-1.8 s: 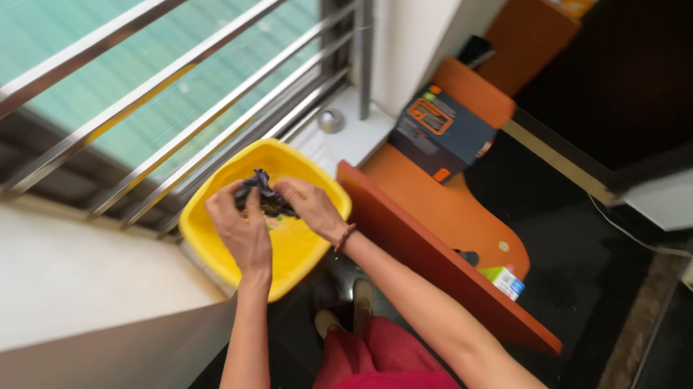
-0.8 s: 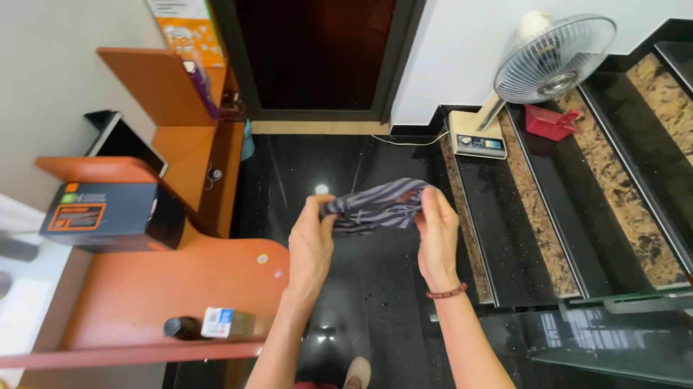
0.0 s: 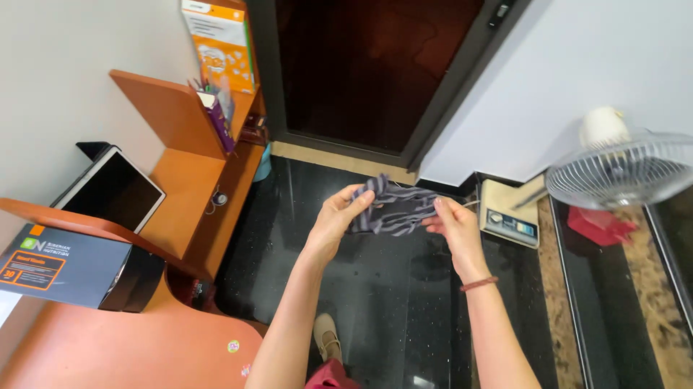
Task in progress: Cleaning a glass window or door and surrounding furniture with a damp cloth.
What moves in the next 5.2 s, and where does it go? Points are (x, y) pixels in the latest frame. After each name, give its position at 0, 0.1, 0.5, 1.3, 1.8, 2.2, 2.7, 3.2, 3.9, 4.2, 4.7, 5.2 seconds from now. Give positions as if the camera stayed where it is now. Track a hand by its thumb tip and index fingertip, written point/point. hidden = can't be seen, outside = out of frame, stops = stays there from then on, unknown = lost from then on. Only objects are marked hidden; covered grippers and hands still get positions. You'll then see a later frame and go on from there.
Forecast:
gray striped cloth: (392, 209) (385, 186) (362, 122) (377, 82) (325, 73) (277, 33) outside outside outside outside outside outside
left hand: (369, 194)/(376, 192) (352, 170)/(367, 172) (311, 115)/(312, 108) (376, 73)/(371, 67) (317, 56)/(312, 53) (263, 20)/(258, 14) outside outside outside outside outside outside
right hand: (439, 200)/(430, 200) (429, 180)/(420, 182) (412, 114)/(403, 114) (383, 77)/(371, 82) (325, 71)/(315, 78) (278, 16)/(261, 31) outside outside outside outside outside outside

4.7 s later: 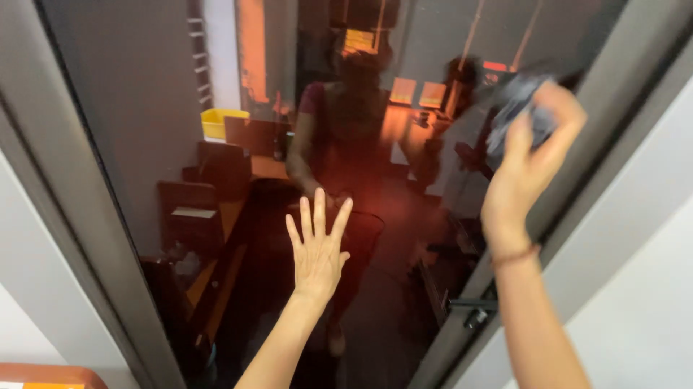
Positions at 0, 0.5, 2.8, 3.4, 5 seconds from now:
gray striped cloth: (518, 115) (301, 109) hidden hidden hidden
left hand: (345, 255)/(347, 200) (300, 235)/(285, 194) (228, 246)/(211, 200) (217, 333)/(211, 301) outside/(185, 363)
right hand: (520, 117)/(538, 101) (285, 143)/(264, 120) (190, 49)/(154, 20) unknown

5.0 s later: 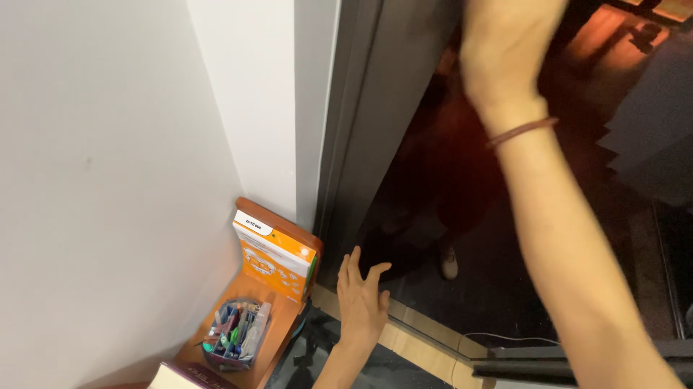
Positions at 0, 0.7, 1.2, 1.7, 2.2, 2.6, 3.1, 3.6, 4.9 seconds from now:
gray striped cloth: hidden outside (576, 199) (530, 217) outside outside outside hidden outside
left hand: (382, 295)/(385, 265) (407, 284)/(412, 253) (415, 281)/(422, 251) (450, 272)/(461, 241) (498, 276)/(514, 245) (523, 277)/(539, 248) (588, 286)/(615, 253) (590, 295)/(612, 265) (597, 338)/(617, 309)
right hand: (458, 13)/outside outside (567, 214)/(549, 194) (531, 239)/(516, 217) outside (679, 257)/(665, 236) outside outside outside

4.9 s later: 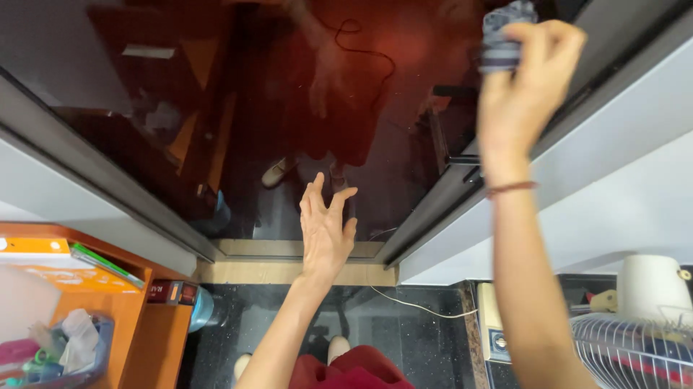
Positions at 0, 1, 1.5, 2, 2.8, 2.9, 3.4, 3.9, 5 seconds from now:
gray striped cloth: (506, 36) (415, 182) (339, 140) (426, 139) (295, 156) (300, 189) (253, 64) (194, 62) (255, 201)
left hand: (351, 223)/(351, 188) (300, 272)/(298, 240) (302, 277)/(300, 248) (295, 281)/(291, 252) (298, 275)/(280, 250) (298, 276)/(279, 253) (280, 285)/(255, 265) (269, 293)/(240, 274) (249, 297)/(220, 281)
right hand: (509, 78)/(514, 46) (399, 178)/(427, 176) (315, 170)/(324, 148) (387, 149)/(424, 138) (303, 179)/(293, 162) (314, 202)/(295, 191) (261, 125)/(248, 92) (241, 130)/(209, 101) (271, 212)/(247, 203)

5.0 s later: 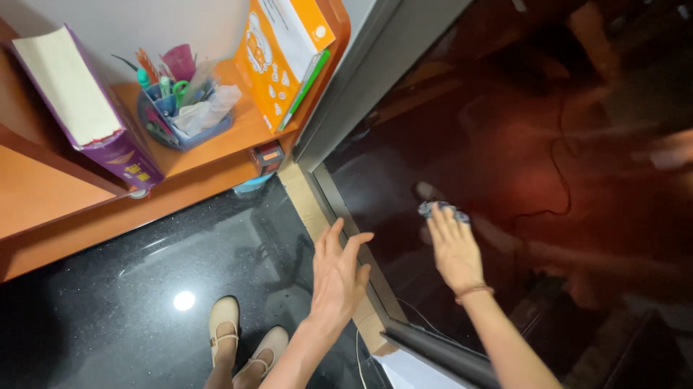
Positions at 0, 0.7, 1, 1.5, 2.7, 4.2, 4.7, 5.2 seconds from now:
gray striped cloth: (443, 212) (431, 176) (588, 47) (429, 164) (411, 61) (401, 110) (462, 87) (425, 253)
left hand: (363, 269)/(368, 234) (360, 246)/(362, 210) (359, 242)/(360, 206) (350, 239)/(351, 205) (327, 232)/(326, 201) (329, 229)/(327, 200) (343, 245)/(343, 215) (355, 268)/(358, 236)
right hand: (440, 233)/(436, 205) (429, 201)/(424, 172) (536, 82)/(574, 43) (429, 187)/(425, 160) (389, 101)/(386, 77) (393, 143)/(390, 116) (442, 137)/(452, 114) (425, 275)/(416, 249)

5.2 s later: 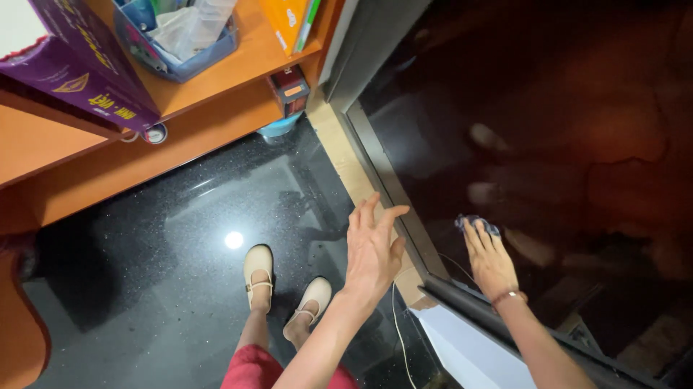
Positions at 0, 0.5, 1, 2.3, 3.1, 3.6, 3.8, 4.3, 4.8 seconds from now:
gray striped cloth: (478, 226) (592, 166) (599, 315) outside outside (557, 333) (499, 337) (478, 284) (485, 242)
left hand: (398, 246)/(404, 208) (395, 316)/(408, 280) (398, 370)/(416, 339) outside outside outside outside/(427, 379) (383, 379)/(387, 351) (374, 366)/(379, 339)
right hand: (476, 251)/(465, 221) (527, 212)/(545, 179) (568, 335)/(572, 308) outside (526, 388)/outside (528, 343)/(538, 327) (488, 352)/(489, 332) (466, 307)/(468, 285) (458, 274)/(459, 249)

